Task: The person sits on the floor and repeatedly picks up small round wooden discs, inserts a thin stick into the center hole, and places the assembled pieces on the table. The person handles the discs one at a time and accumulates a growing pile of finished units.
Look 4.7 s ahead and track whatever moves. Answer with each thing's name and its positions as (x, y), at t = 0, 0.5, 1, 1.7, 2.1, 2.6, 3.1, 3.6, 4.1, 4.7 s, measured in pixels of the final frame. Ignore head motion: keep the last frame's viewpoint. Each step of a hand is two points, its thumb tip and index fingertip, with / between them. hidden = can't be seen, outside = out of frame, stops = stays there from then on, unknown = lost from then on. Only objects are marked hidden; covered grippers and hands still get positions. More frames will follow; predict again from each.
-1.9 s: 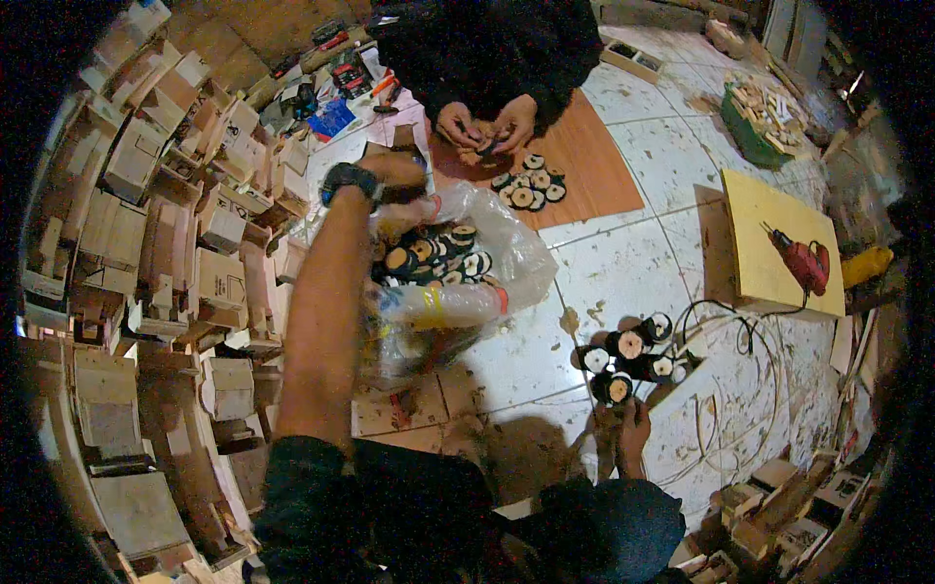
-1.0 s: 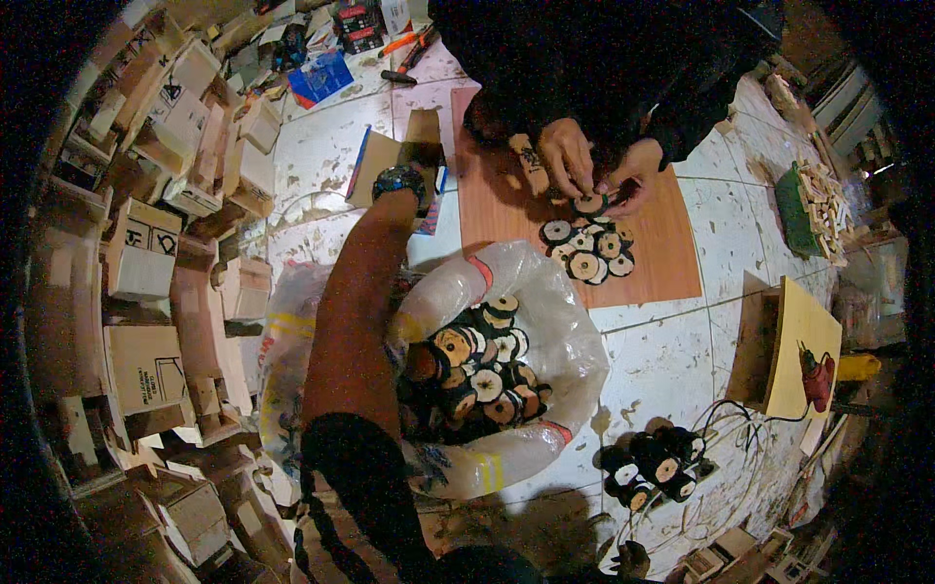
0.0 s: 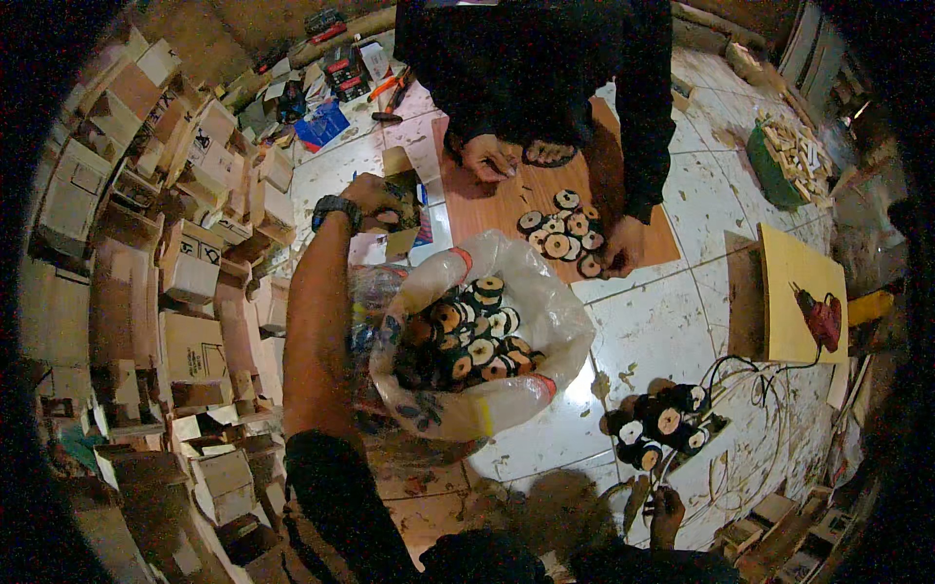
handful of small black screws: (392, 213) (588, 399) (598, 482) (615, 487) stops
cream wooden disc with black rim: (631, 432) (631, 432) (631, 432) (631, 432) (632, 433) (586, 455) (609, 468) (625, 460) (618, 338) (618, 334)
left hand: (391, 212)/(390, 202) (514, 376)/(516, 352) (578, 486)/(575, 481) (582, 461)/(594, 435) (611, 441)/(620, 411) (574, 459)/(577, 449) (581, 452)/(595, 451) (592, 452)/(597, 448) (599, 346)/(591, 333) (586, 459)/(591, 436)
right hand: (658, 494)/(657, 490) (652, 479)/(652, 471) (626, 487)/(623, 478) (606, 480)/(596, 468) (603, 479)/(604, 473) (606, 476)/(603, 466) (602, 475)/(599, 468) (604, 462)/(610, 447) (594, 490)/(592, 472) (582, 491)/(580, 475)

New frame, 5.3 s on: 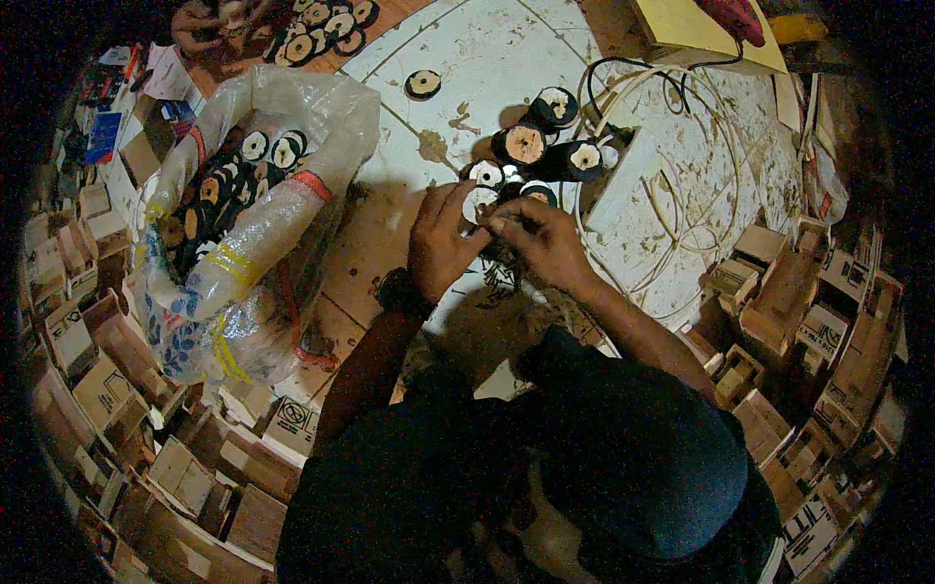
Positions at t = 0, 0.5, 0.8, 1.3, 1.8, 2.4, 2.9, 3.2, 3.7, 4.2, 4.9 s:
white wooden disc with black rim: (479, 206) (469, 172) (430, 73) (414, 59) stops
pinkish wooden disc with black rim: hidden hidden hidden hidden hidden (466, 231) (454, 225) (464, 235) (477, 233) (457, 246) (444, 226)
white and tan wooden disc with black rim: (485, 175) (485, 175) (485, 175) (485, 175) (486, 180) (456, 230) (442, 226) (447, 253) (440, 251) (423, 250) (417, 245)
left hand: (485, 225)/(470, 184) (481, 196)/(463, 154) (444, 83)/(410, 58) (454, 180)/(444, 151) (490, 201)/(482, 160) (450, 233)/(460, 214) (456, 241)/(441, 215) (471, 253)/(464, 224) (440, 264)/(447, 232) (451, 243)/(442, 230) (440, 232)/(438, 228)
right hand: (500, 223)/(498, 220) (495, 204)/(517, 211) (491, 268)/(485, 247) (497, 285)/(485, 265) (491, 267)/(486, 249) (493, 269)/(487, 252) (490, 265)/(490, 251) (482, 228)/(488, 228) (495, 205)/(478, 208) (471, 221)/(473, 217) (459, 237)/(459, 233)

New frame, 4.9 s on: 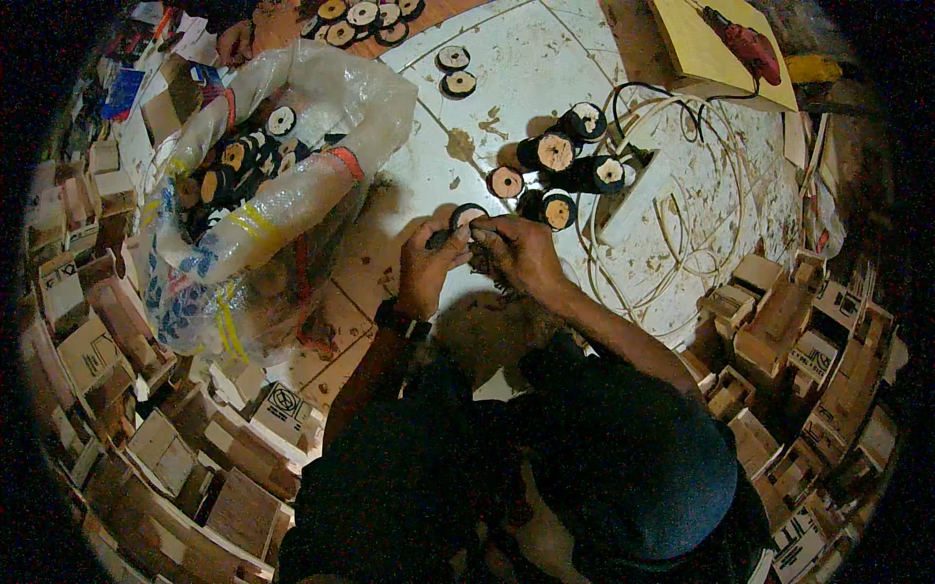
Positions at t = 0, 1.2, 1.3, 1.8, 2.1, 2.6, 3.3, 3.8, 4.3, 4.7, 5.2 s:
pinkish wooden disc with black rim: (467, 222) (425, 62) stops
white and tan wooden disc with black rim: (438, 238) (448, 212) (450, 222) (414, 235) (416, 236) (433, 230) (426, 210) (458, 58) hidden hidden hidden
tan wooden disc with black rim: (505, 181) (505, 181) (505, 181) (505, 181) (505, 181) (505, 181) (505, 181) (505, 181) (506, 185) (469, 201) (468, 224)
left hand: (461, 229)/(458, 225) (428, 183)/(458, 184) (430, 205)/(463, 203) (417, 226)/(422, 223) (429, 241)/(412, 224) (453, 244)/(421, 206) (451, 222)/(414, 183) (470, 261)/(467, 231) (504, 204)/(504, 166) (487, 216)/(466, 183) (486, 243)/(468, 202)
right hand: (481, 235)/(480, 231) (497, 286)/(494, 271) (505, 273)/(499, 261) (493, 255)/(491, 239) (439, 187)/(444, 171) (451, 197)/(447, 188) (435, 216)/(433, 200) (443, 75)/(457, 51) (497, 262)/(495, 245) (496, 268)/(493, 255) (488, 217)/(485, 208)

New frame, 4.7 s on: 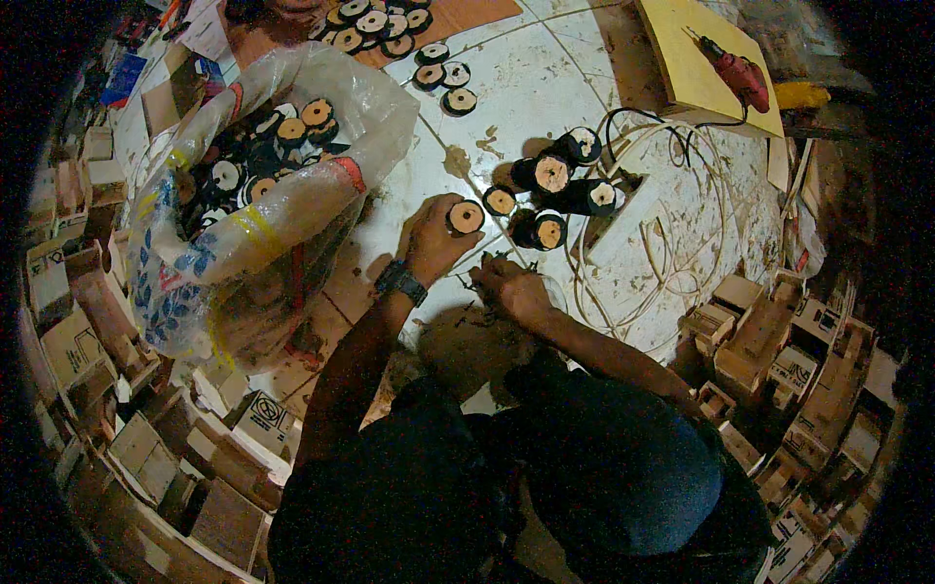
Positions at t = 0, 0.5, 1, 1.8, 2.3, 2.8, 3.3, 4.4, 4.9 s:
tan wooden disc with black rim: (465, 218) (466, 240) (451, 188) (398, 69) (398, 69) (398, 69) (398, 69) hidden hidden
pale wooden disc with black rim: (500, 200) (500, 200) (500, 201) (502, 202) (463, 211) (464, 231) (450, 227) (418, 65) (418, 65)
tall stack of black-rimmed wooden discs: (541, 175) (541, 175) (541, 175) (541, 175) (541, 175) (541, 175) (541, 175) (535, 169) (554, 98)
peach wooden disc with black rim: (551, 174) (551, 174) (551, 174) (551, 174) (551, 174) (551, 174) (551, 174) (551, 154) (447, 252)
left hand: (479, 234)/(460, 200) (478, 259)/(462, 218) (465, 217)/(430, 172) (500, 216)/(499, 176) (469, 217)/(467, 204) (438, 227)/(465, 222) (432, 221)/(458, 215) (454, 214)/(471, 210) (429, 221)/(456, 222)
right hand: (485, 285)/(481, 272) (483, 235)/(479, 225) (461, 185)/(470, 169) (497, 286)/(476, 270) (494, 288)/(489, 277) (480, 230)/(479, 217) (467, 237)/(461, 215) (536, 178)/(535, 147) (469, 233)/(476, 211)

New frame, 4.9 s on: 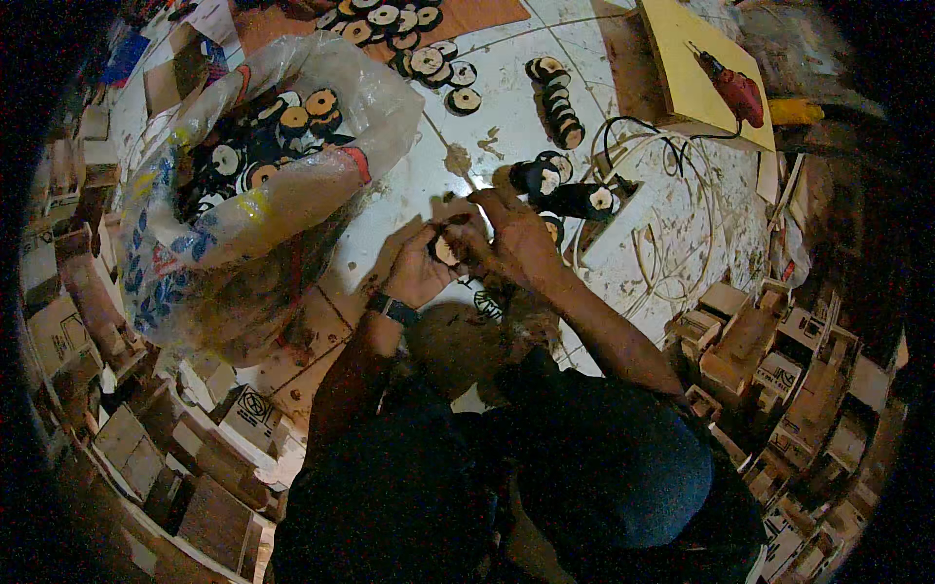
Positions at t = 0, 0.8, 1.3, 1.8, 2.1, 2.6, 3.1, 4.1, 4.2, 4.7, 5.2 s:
peach wooden disc with black rim: (449, 248) (430, 245) (449, 248) (452, 245) (452, 208) (497, 51) (534, 70) (543, 74) stops
chipped cream wooden disc with black rim: hidden (423, 260) (437, 253) (442, 247) (432, 212) (423, 213) (451, 208) (413, 261) (415, 260) (439, 253) (449, 245)
light brown wooden disc with black rim: hidden hidden hidden hidden hidden hidden hidden (405, 273) (407, 272) (431, 268) (439, 274)
beige wooden disc with black rim: hidden hidden hidden hidden hidden hidden hidden (398, 280) (400, 278) (423, 278) (424, 268)
left hand: (428, 217)/(454, 220) (406, 234)/(426, 233) (463, 264)/(443, 221) (457, 259)/(450, 218) (464, 226)/(437, 190) (445, 217)/(435, 209) (451, 201)/(455, 205) (387, 250)/(409, 247) (390, 251)/(410, 241) (420, 247)/(430, 236) (433, 257)/(440, 246)
right hand: (470, 231)/(477, 210) (471, 255)/(462, 241) (465, 241)/(455, 236) (462, 245)/(466, 240) (452, 200)/(447, 185) (480, 59)/(496, 51) (522, 73)/(541, 68) (479, 255)/(484, 253) (478, 253)/(480, 251) (456, 247)/(454, 235) (470, 229)/(467, 219)

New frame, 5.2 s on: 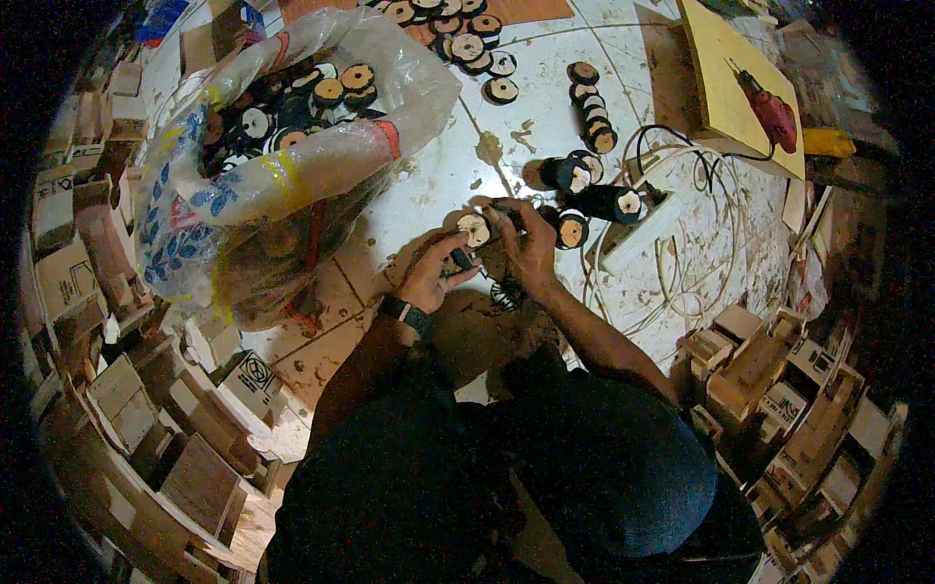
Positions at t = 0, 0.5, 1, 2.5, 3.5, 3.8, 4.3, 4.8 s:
chipped cream wooden disc with black rim: (472, 231) (472, 223) (525, 81) (499, 73) stops
light brown wooden disc with black rim: (459, 260) (444, 240) (465, 220) (457, 236) hidden hidden hidden hidden
beige wooden disc with black rim: (445, 252) (447, 241) (450, 230) (441, 255) (427, 236) (436, 239) (459, 244) (474, 247)
left hand: (455, 242)/(463, 232) (464, 237)/(459, 229) (453, 198)/(466, 196) (440, 226)/(460, 218) (412, 211)/(445, 215) (417, 217)/(452, 216) (437, 221)/(467, 219) (493, 269)/(485, 222)
right hand: (495, 218)/(493, 208) (480, 230)/(483, 222) (493, 100)/(512, 88) (466, 243)/(463, 240) (490, 263)/(493, 253) (501, 277)/(493, 258) (489, 242)/(482, 227) (489, 242)/(483, 231)

